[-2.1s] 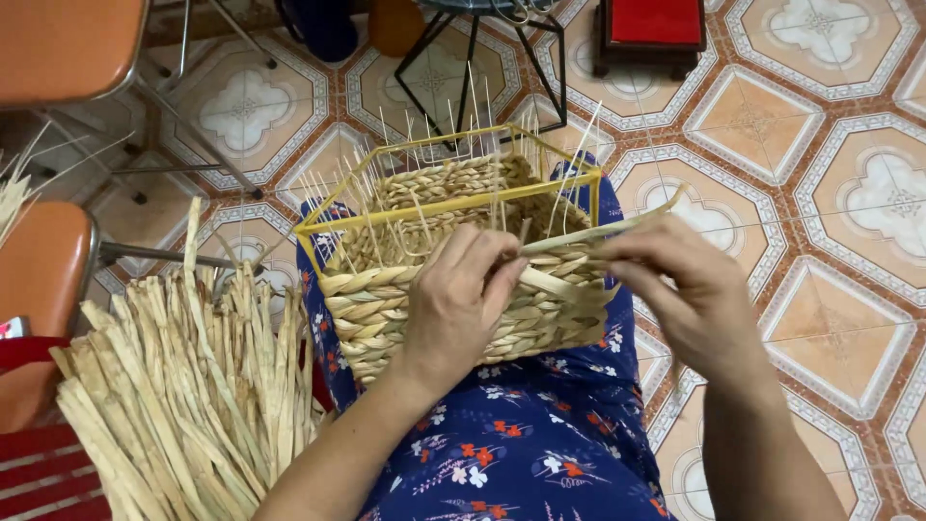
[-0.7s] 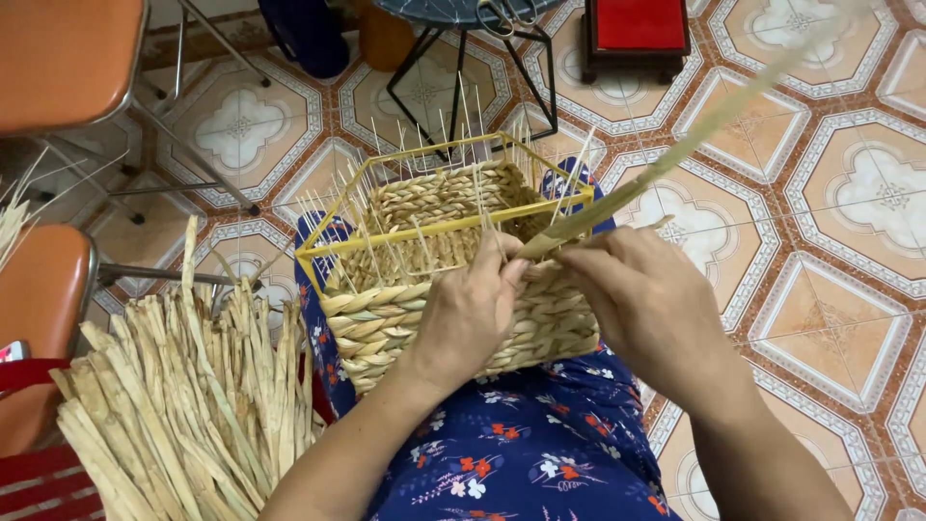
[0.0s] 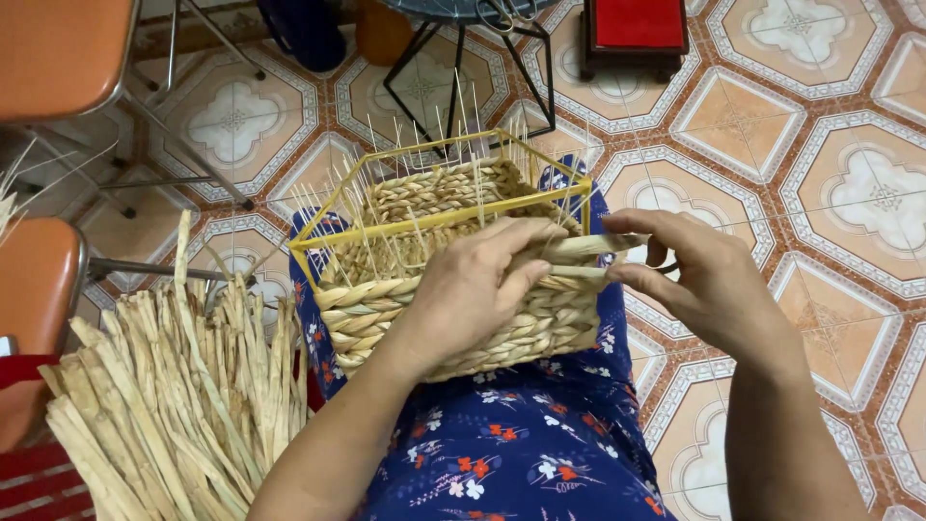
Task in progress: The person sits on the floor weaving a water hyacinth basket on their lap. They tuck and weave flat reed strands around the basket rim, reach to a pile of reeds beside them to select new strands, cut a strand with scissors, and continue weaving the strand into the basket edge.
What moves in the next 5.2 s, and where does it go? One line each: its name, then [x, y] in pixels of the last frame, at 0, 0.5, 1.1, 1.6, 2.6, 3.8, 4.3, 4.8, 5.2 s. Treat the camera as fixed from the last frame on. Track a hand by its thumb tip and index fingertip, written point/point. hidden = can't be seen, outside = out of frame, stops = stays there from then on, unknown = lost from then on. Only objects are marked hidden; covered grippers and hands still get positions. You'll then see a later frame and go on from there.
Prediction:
long flat reed strand: [600, 246] [634, 239] [635, 254] [629, 190] [620, 247] [710, 223] [495, 199] [516, 212] [619, 267]
short flat reed strand: [600, 272] [598, 271] [584, 263] [579, 254] [590, 288] [604, 269] [593, 264] [595, 274] [598, 272]
left hand: [543, 261]/[550, 245] [507, 258]/[501, 245] [572, 276]/[565, 257] [548, 261]/[549, 245] [545, 231]/[541, 225] [590, 279]/[584, 253] [571, 254]/[553, 243] [570, 242]/[565, 237] [551, 235]/[554, 206]
right hand: [610, 269]/[609, 216] [625, 281]/[642, 229] [638, 278]/[629, 244] [587, 231]/[576, 204] [627, 257]/[634, 243] [632, 243]/[650, 233] [596, 232]/[587, 215] [581, 220]/[563, 206] [628, 222]/[608, 212]

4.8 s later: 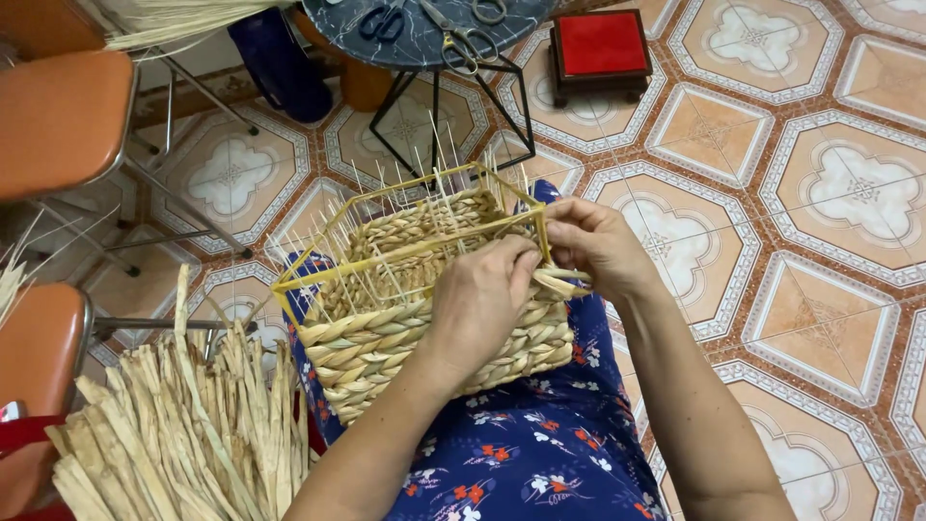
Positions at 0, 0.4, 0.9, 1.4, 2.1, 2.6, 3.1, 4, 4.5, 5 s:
long flat reed strand: [485, 232] [585, 274] [686, 238] [450, 241] [541, 244] [500, 167] [534, 176] [540, 189] [503, 301] [417, 434]
short flat reed strand: [561, 284] [566, 282] [588, 276] [567, 270] [481, 283] [434, 258] [455, 263] [512, 381] [540, 372] [544, 360]
left hand: [535, 255]/[530, 251] [514, 251]/[514, 223] [549, 291]/[563, 254] [536, 248]/[539, 239] [515, 258]/[534, 242] [519, 240]/[520, 230] [534, 245]/[523, 245] [528, 252]/[518, 245] [488, 356]/[492, 327] [345, 433]/[356, 461]
right hand: [549, 233]/[532, 221] [593, 231]/[573, 223] [722, 220]/[712, 211] [563, 290]/[573, 242] [554, 244]/[550, 226] [557, 240]/[555, 208] [539, 273]/[530, 244] [550, 269]/[553, 240] [561, 269]/[565, 244] [561, 274]/[541, 236]

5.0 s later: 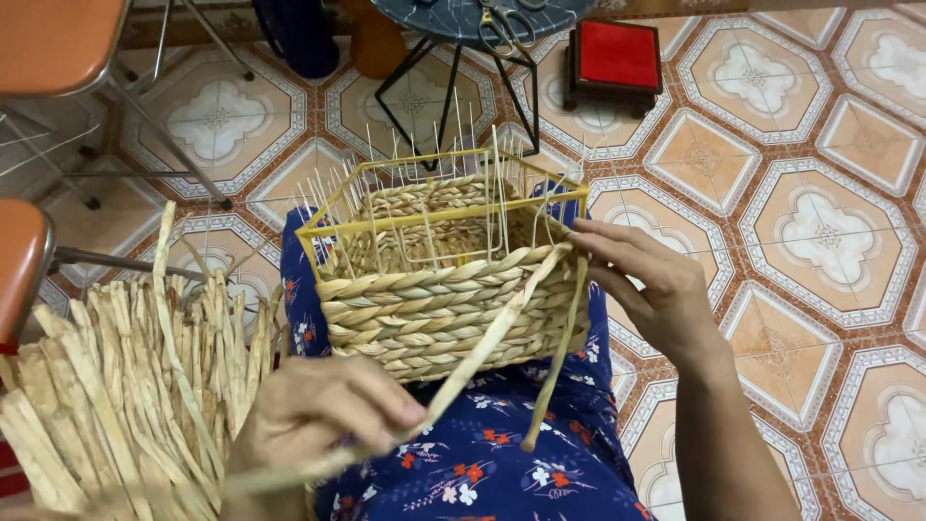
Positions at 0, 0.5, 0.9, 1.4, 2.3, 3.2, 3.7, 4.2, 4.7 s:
long flat reed strand: [434, 408] [475, 401] [470, 415] [526, 298] [374, 346] [519, 120] [345, 294] [317, 342] [494, 201]
short flat reed strand: [558, 352] [527, 164] [506, 288] [503, 261] [513, 268] [531, 271] [491, 319] [488, 275] [483, 249]
left hand: [359, 398]/[368, 429] [556, 247]/[560, 248] [568, 287]/[573, 264] [498, 292]/[489, 270] [482, 269]/[491, 276] [543, 294]/[540, 284] [472, 286]/[478, 264] [461, 298]/[461, 275] [491, 267]/[485, 239]
right hand: [586, 268]/[577, 227] [578, 247]/[574, 237] [568, 249]/[556, 234] [567, 231]/[562, 223] [548, 274]/[529, 245] [544, 243]/[542, 234] [542, 243]/[540, 234] [535, 255]/[525, 234] [523, 246]/[516, 239]

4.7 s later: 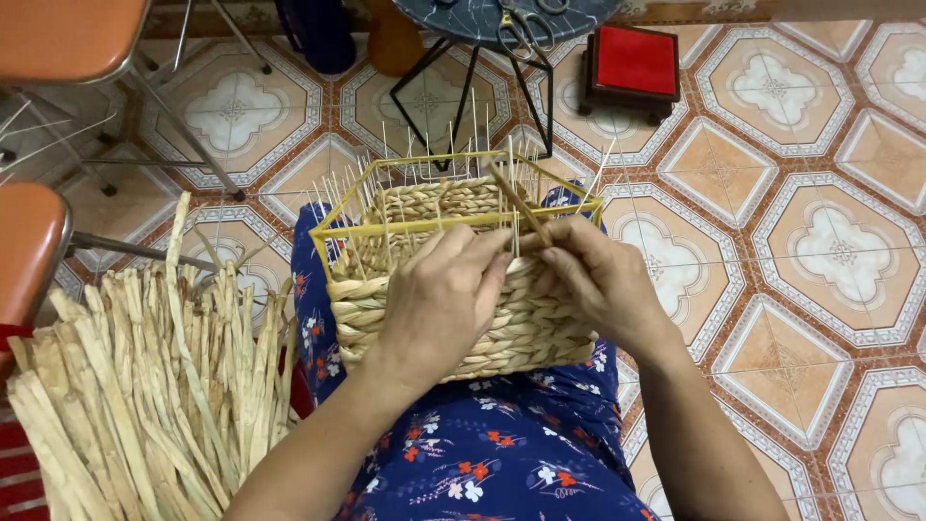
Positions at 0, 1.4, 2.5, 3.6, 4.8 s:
woven basket with yellow wire frame: [463, 268] [460, 278] [498, 278] [486, 281] [488, 279]
long flat reed strand: [521, 205] [455, 369] [503, 355] [499, 358] [494, 360]
short flat reed strand: [506, 253] [434, 295] hidden hidden hidden
long pale greenish reed strand: [175, 314] [175, 314] [100, 287] hidden hidden
left hand: [515, 271]/[512, 244] [326, 319]/[330, 308] [110, 385]/[119, 377] [167, 357]/[152, 358] [218, 347]/[213, 348]
right hand: [545, 252]/[538, 245] [540, 264]/[548, 249] [606, 317]/[599, 316] [574, 322]/[566, 318] [572, 324]/[565, 317]

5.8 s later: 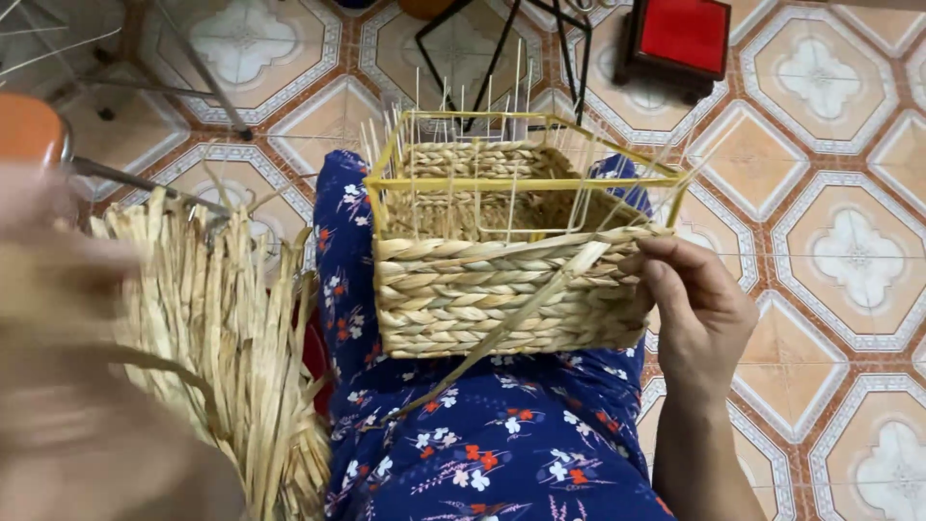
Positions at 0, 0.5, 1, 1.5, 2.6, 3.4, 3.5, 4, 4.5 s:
long flat reed strand: [499, 331] [601, 258] [588, 268] [573, 257] [571, 179] [390, 249] [392, 251] [368, 258] [351, 275]
yellowish tapered reed strand: [302, 335] [410, 297] [402, 304] [391, 329] [458, 395] [381, 395] [375, 400] [347, 322] [382, 283]
right hand: [648, 266]/[640, 249] [624, 253]/[630, 245] [605, 283]/[617, 271] [595, 215]/[605, 212] [592, 230]/[590, 224] [576, 233]/[581, 228] [578, 232]/[583, 228] [567, 259]/[559, 225] [550, 248]/[560, 226]

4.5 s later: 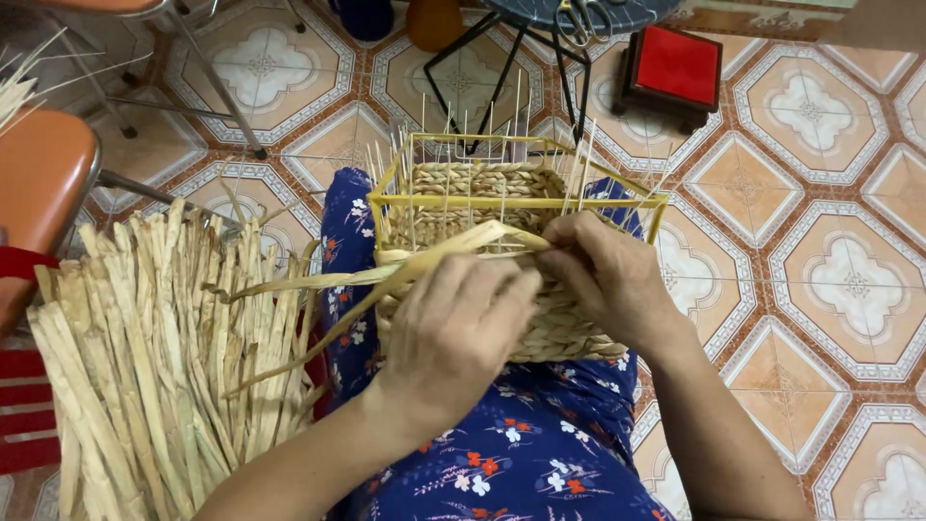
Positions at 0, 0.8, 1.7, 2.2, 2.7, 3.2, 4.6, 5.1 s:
long flat reed strand: [354, 278] [504, 321] [513, 329] [516, 354] [503, 355] [513, 367] [515, 352] [515, 352]
yellowish tapered reed strand: [383, 287] [377, 260] [292, 307] [308, 341] [398, 382] [490, 380] [531, 304] [531, 298]
left hand: [547, 311]/[538, 281] [490, 266]/[493, 238] [545, 297]/[538, 279] [543, 289]/[536, 267] [547, 308]/[547, 275] [554, 312]/[550, 287] [517, 302]/[514, 281] [516, 288]/[506, 277]
right hand: [544, 261]/[554, 241] [547, 264]/[547, 256] [640, 170]/[625, 165] [549, 262]/[525, 266] [544, 272]/[544, 278] [547, 255]/[527, 257] [529, 264]/[513, 269] [521, 285]/[513, 287]

